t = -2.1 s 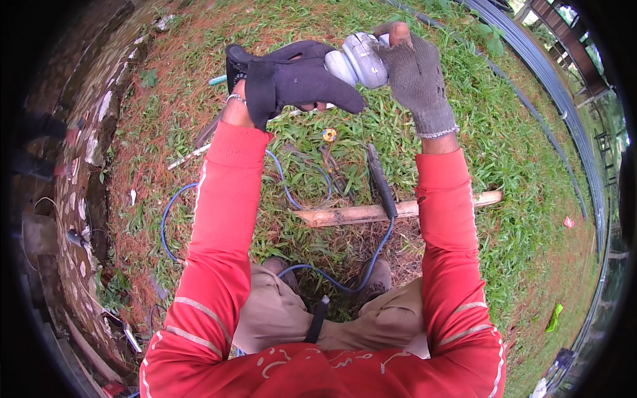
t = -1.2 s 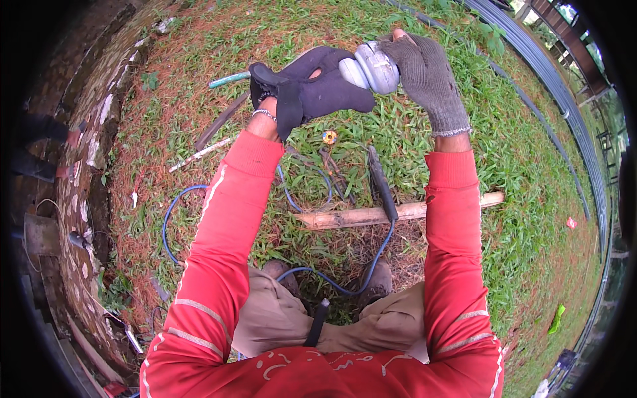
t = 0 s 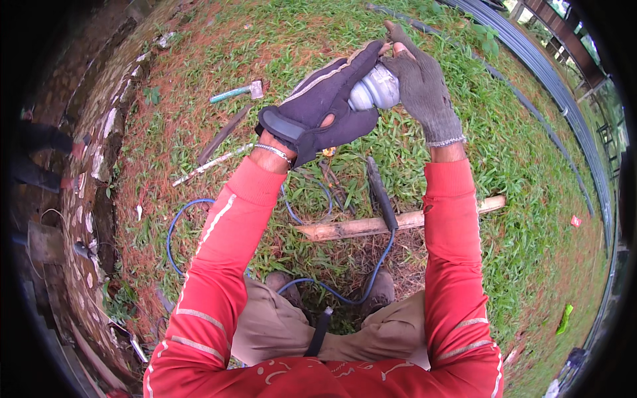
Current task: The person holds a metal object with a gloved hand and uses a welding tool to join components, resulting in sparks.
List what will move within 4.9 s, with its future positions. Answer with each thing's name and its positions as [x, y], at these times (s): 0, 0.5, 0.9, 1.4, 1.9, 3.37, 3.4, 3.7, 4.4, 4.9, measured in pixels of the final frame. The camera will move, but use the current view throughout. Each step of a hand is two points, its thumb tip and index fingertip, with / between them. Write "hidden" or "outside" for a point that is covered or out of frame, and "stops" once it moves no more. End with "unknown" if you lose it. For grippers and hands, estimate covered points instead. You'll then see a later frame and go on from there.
silver ribbed metal fitting: [376, 89] [380, 84] [378, 85] [377, 87] [359, 54] [386, 83] [386, 83] [386, 85] [363, 90] [277, 167]
left hand: [374, 115]/[378, 52] [377, 108]/[362, 29] [378, 113]/[371, 31] [354, 59]/[362, 56] [374, 83]/[327, 18] [388, 115]/[376, 36] [388, 115]/[377, 36] [387, 116]/[379, 40] [369, 113]/[358, 59] [283, 178]/[266, 152]
right hand: [391, 50]/[374, 53] [400, 46]/[379, 52] [402, 42]/[381, 47] [394, 50]/[376, 53] [406, 47]/[434, 4] [402, 45]/[394, 44] [401, 49]/[395, 43] [399, 48]/[397, 39] [381, 67]/[380, 55] [377, 216]/[393, 205]

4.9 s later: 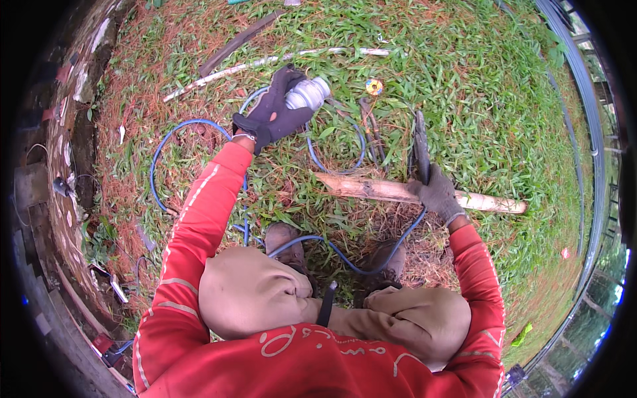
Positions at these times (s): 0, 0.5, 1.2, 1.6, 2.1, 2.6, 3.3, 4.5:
silver ribbed metal fitting: [308, 95] [321, 99] stops
black welding electrode holder with blue cable: [422, 156] [427, 150] [381, 141] [381, 129] [368, 123] [367, 123] [368, 122] [377, 116]
left hand: [314, 111]/[296, 71] [324, 114]/[310, 76] [330, 113]/[312, 78] [327, 113]/[310, 79] [326, 113]/[308, 78] [328, 113]/[311, 78] [327, 112]/[308, 78] [324, 108]/[313, 78]
right hand: [411, 181]/[428, 172] [412, 188]/[422, 180] [393, 183]/[402, 150] [396, 178]/[405, 144] [391, 173]/[397, 140] [392, 173]/[396, 139] [391, 171]/[397, 138] [396, 168]/[405, 134]

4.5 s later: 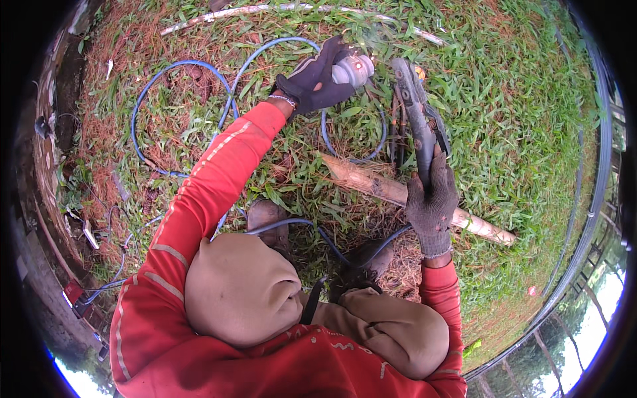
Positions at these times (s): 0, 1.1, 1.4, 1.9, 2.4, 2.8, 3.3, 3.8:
silver ribbed metal fitting: [353, 71] [355, 72] [357, 70] [357, 68] [357, 70] [353, 69] [389, 124] [411, 206]
black welding electrode holder with blue cable: [418, 115] [435, 123] [468, 170] [468, 175] stops
rusty pliers with orange bands: [397, 127] [397, 127] [397, 127] [406, 128] [382, 104] [373, 109] [475, 181] hidden
left hand: [355, 82]/[350, 42] [363, 82]/[357, 52] [354, 40]/[367, 51] [356, 86]/[352, 45] [355, 90]/[349, 40] [354, 87]/[348, 39] [369, 141]/[397, 90] [379, 221]/[431, 153]
right hand: [417, 178]/[440, 146] [421, 175]/[437, 152] [458, 182]/[455, 181] [397, 159]/[411, 147] [391, 138]/[402, 128] [390, 141]/[397, 128] [444, 162]/[466, 151] [472, 179]/[482, 137]

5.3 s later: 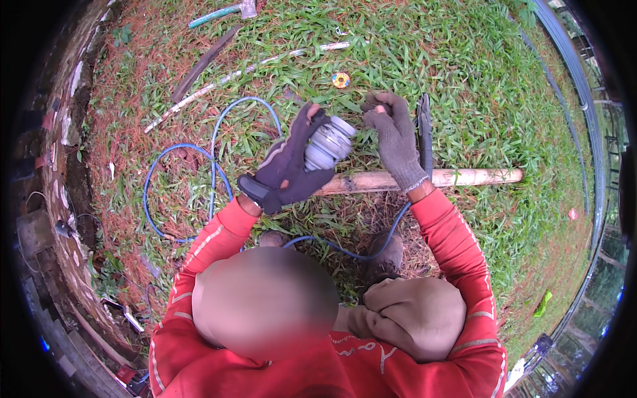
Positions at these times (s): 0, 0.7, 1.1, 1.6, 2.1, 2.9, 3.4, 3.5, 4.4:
silver ribbed metal fitting: [329, 144] [302, 111] [306, 106] [302, 108] [302, 108] [300, 108] [306, 106] stops
rusty pliers with orange bands: hidden [383, 124] [392, 116] [330, 118] [320, 124] [324, 127] [327, 121] [327, 121] [323, 118]
left hand: [328, 172]/[312, 101] [305, 133]/[291, 88] [308, 127]/[296, 83] [307, 128]/[293, 86] [307, 127]/[292, 85] [307, 130]/[292, 89] [317, 125]/[291, 85] stops
right hand: [373, 113]/[376, 98] [392, 155]/[401, 134] [390, 143]/[400, 139] [336, 149]/[344, 115] [334, 147]/[339, 111] [337, 151]/[338, 121] [340, 143]/[344, 110] [339, 148]/[341, 115] [339, 140]/[334, 109]

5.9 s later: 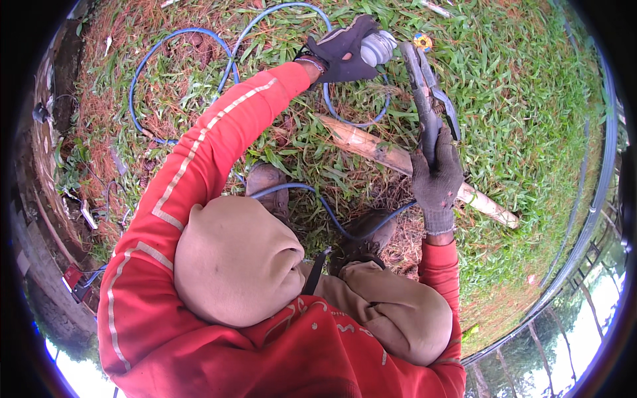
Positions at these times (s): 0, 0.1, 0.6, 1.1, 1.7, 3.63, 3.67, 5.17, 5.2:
silver ribbed metal fitting: [377, 48] [378, 47] [378, 48] [378, 48] [376, 48] [367, 35] stops
black welding electrode holder with blue cable: [425, 101] [423, 101] [420, 101] [420, 100] [421, 103] [420, 87] [419, 87] [420, 80] [418, 80]
left hand: [373, 73]/[374, 19] [375, 73]/[374, 20] [375, 73]/[374, 20] [376, 74]/[374, 19] [374, 74]/[370, 19] [372, 59]/[361, 10] [371, 59]/[361, 9] [371, 62]/[360, 9] [367, 60]/[356, 8]
right hand: [418, 154]/[445, 124] [416, 156]/[442, 126] [415, 155]/[440, 126] [415, 154]/[440, 124] [416, 157]/[441, 125] [415, 144]/[444, 112] [414, 145]/[442, 112] [417, 141]/[446, 109] [415, 140]/[443, 107]

